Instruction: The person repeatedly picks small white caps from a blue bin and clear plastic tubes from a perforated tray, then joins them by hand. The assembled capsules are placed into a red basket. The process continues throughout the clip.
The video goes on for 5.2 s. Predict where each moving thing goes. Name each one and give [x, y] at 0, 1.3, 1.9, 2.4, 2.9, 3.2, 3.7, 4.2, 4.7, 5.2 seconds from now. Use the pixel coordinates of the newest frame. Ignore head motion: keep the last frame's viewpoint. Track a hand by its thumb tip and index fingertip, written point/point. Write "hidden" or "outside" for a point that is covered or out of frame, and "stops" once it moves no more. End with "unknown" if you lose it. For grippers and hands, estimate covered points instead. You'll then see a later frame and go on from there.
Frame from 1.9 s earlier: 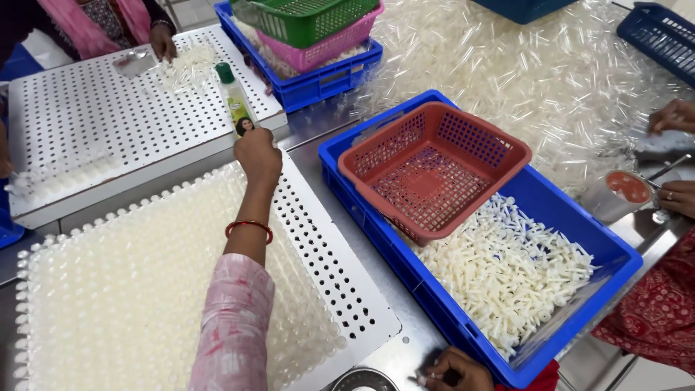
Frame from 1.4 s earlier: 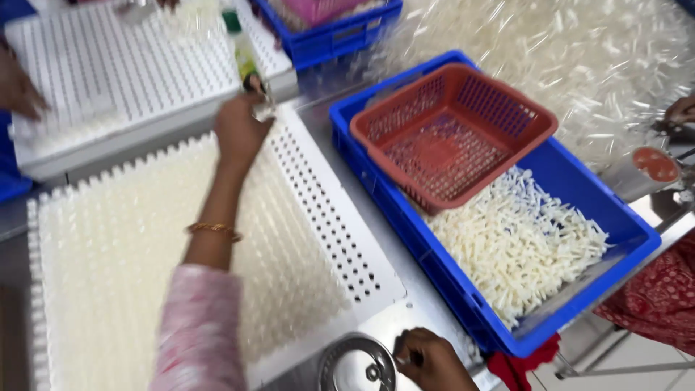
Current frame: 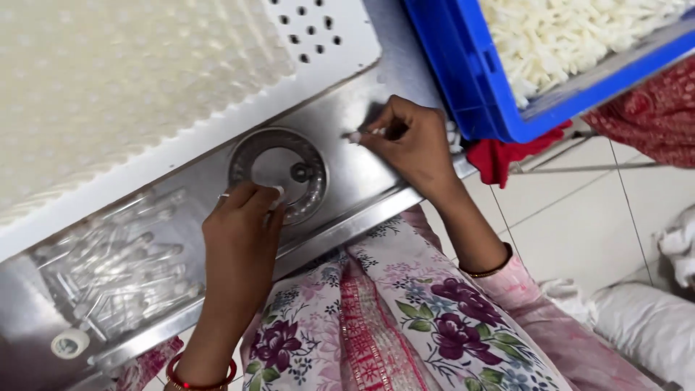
clear plastic tube: hidden hidden hidden hidden [162, 262] [214, 232] [304, 183] [300, 193] outside hidden
handful of white caps: hidden hidden hidden hidden [581, 45] [600, 27] [577, 57] [484, 115] [403, 164] [415, 192]
left hand: [284, 211]/[281, 196] outside outside [151, 270]/[129, 257] [175, 256]/[158, 236] [233, 233]/[222, 216] [305, 200]/[304, 190] [300, 201]/[298, 186] [273, 15]/outside outside
right hand: [357, 134]/[379, 135] [527, 89]/[518, 83] [518, 89]/[516, 85] unknown

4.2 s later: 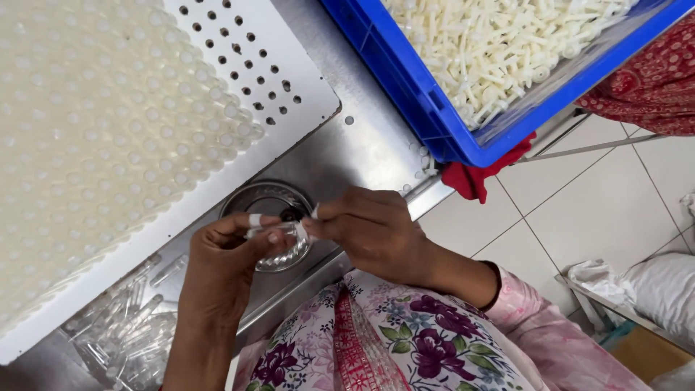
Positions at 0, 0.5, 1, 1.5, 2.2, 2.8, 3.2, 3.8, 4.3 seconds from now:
clear plastic tube: [278, 230] [183, 55] hidden hidden hidden hidden hidden hidden hidden
clear plastic tube: hidden hidden hidden hidden [269, 274] [288, 281] [233, 240] hidden hidden
handful of white caps: [453, 128] [378, 188] [400, 209] [387, 184] [375, 197] [376, 207] [377, 215] [381, 201] [380, 210]
left hand: [278, 239]/[276, 224] [209, 75]/[168, 48] outside [35, 227]/[13, 256] [268, 279]/[264, 266] [271, 285]/[265, 274] [258, 225]/[228, 207] outside outside
right hand: [323, 229]/[315, 230] [379, 160]/[348, 158] [390, 194]/[375, 182] [385, 179]/[372, 169] [367, 183]/[363, 168] [334, 271]/[331, 274] [351, 235]/[340, 211] [378, 194]/[358, 177] [377, 196]/[353, 177]

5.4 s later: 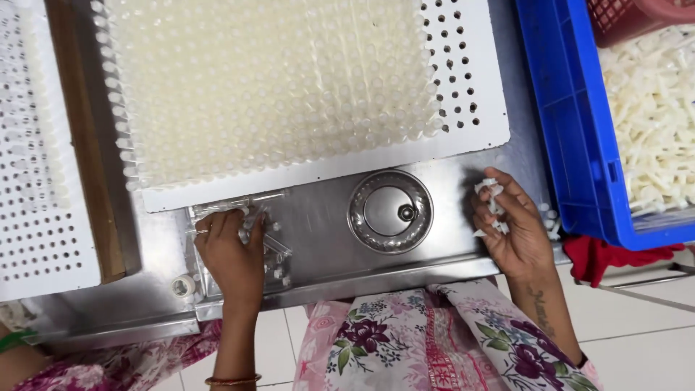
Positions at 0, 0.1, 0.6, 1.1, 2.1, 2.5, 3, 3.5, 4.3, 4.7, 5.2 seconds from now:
clear plastic tube: hidden [244, 229] [403, 222] [393, 244] hidden hidden hidden hidden hidden hidden hidden
clear plastic tube: hidden hidden hidden hidden hidden hidden hidden [316, 246] [399, 239] [433, 206] hidden
handful of white caps: [492, 205] [497, 205] [489, 198] [500, 210] [522, 234] [516, 222] [486, 233] [484, 214] [469, 225] [461, 231] [471, 229]
white stemmed cap: hidden hidden hidden hidden hidden hidden hidden hidden [435, 253] [451, 206] hidden
left hand: [261, 220]/[247, 215] [261, 221]/[246, 214] [397, 229]/[404, 218] [385, 241]/[387, 226] outside outside [275, 200]/[276, 183] [320, 255]/[324, 239] [389, 237]/[391, 225] [432, 200]/[420, 188] outside
right hand: [498, 194]/[489, 175] [501, 192]/[492, 172] [489, 200]/[484, 171] [448, 252]/[450, 245] [522, 220]/[502, 203] [512, 211]/[499, 194] [464, 221]/[471, 221] [464, 202]/[468, 201] [454, 257]/[450, 252] [450, 241]/[446, 224] [471, 222]/[476, 217]

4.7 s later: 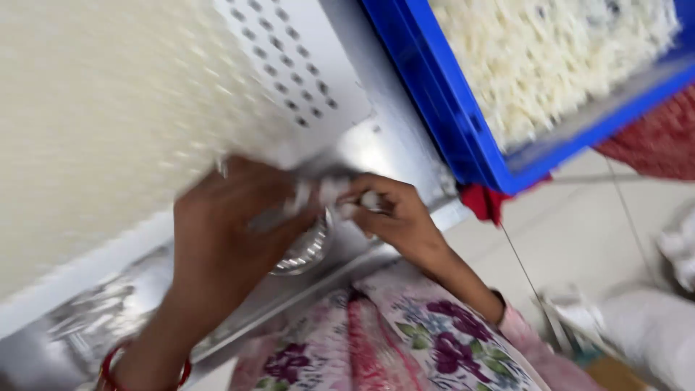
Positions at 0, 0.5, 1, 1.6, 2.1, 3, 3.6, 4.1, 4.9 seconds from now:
clear plastic tube: hidden hidden hidden [188, 302] [285, 245] [292, 243] hidden hidden hidden
handful of white caps: [367, 201] [382, 191] [388, 178] [370, 190] [377, 188] [359, 221] [421, 197] [368, 208] [356, 174]
left hand: [308, 193]/[287, 184] outside [72, 49]/[61, 64] [189, 318]/[178, 297] [280, 255]/[283, 244] [295, 246]/[275, 235] unknown
right hand: [360, 215]/[350, 200] [380, 184]/[384, 176] [382, 184]/[379, 160] [357, 193]/[361, 181] [358, 195]/[359, 180] [339, 233]/[328, 219] [427, 167]/[402, 163] [364, 209]/[374, 202] [354, 178]/[356, 171]

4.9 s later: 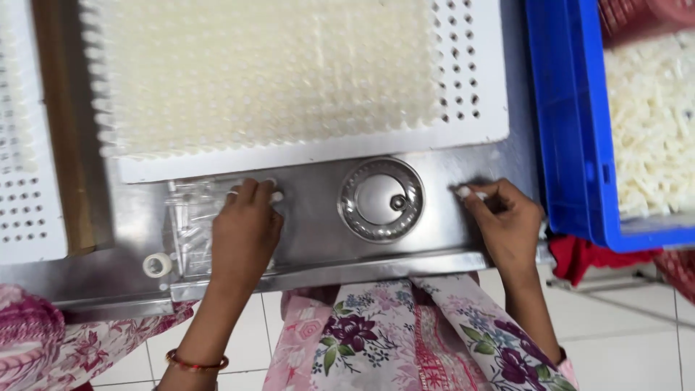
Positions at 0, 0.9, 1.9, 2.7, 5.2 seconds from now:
clear plastic tube: [274, 199] [399, 218] [471, 124] hidden hidden
handful of white caps: [471, 194] [489, 196] hidden hidden hidden
left hand: [272, 214]/[273, 190] [398, 225]/[401, 220] [483, 123]/[472, 102] outside [335, 196]/[326, 180]
right hand: [468, 196]/[472, 191] [487, 196]/[491, 202] [541, 221]/[546, 197] [628, 188]/[635, 154] unknown

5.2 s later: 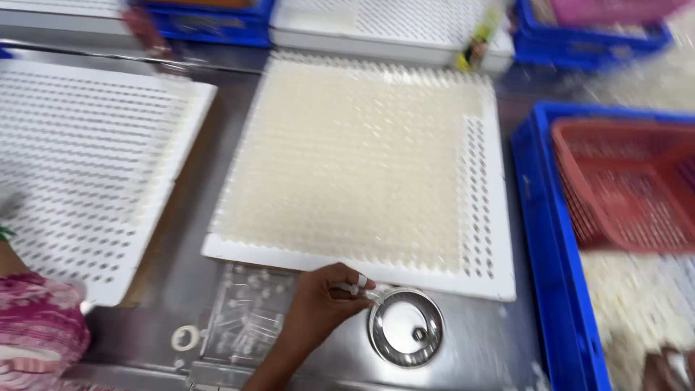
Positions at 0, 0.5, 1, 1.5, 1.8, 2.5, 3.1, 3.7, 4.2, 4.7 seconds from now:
clear plastic tube: [361, 291] [409, 324] [425, 328] [417, 348] [457, 314] hidden hidden hidden hidden hidden
clear plastic tube: hidden hidden hidden hidden hidden hidden hidden [340, 314] [414, 341] [404, 366]
handful of white caps: hidden [685, 377] [589, 383] [513, 373] [471, 368] [490, 386] [483, 353] [496, 330] [502, 352] hidden
white stemmed cap: hidden hidden hidden [461, 357] [474, 324] hidden hidden hidden hidden hidden
white stemmed cap: hidden hidden hidden hidden hidden hidden hidden hidden [484, 341] [453, 375]
left hand: [369, 299]/[364, 284] [410, 332]/[415, 321] [420, 338]/[426, 328] [411, 346]/[412, 334] [458, 313]/[457, 295] [466, 137]/[472, 119] [242, 276]/[236, 268] [346, 322]/[344, 304] [419, 345]/[422, 335] [400, 364]/[405, 354]

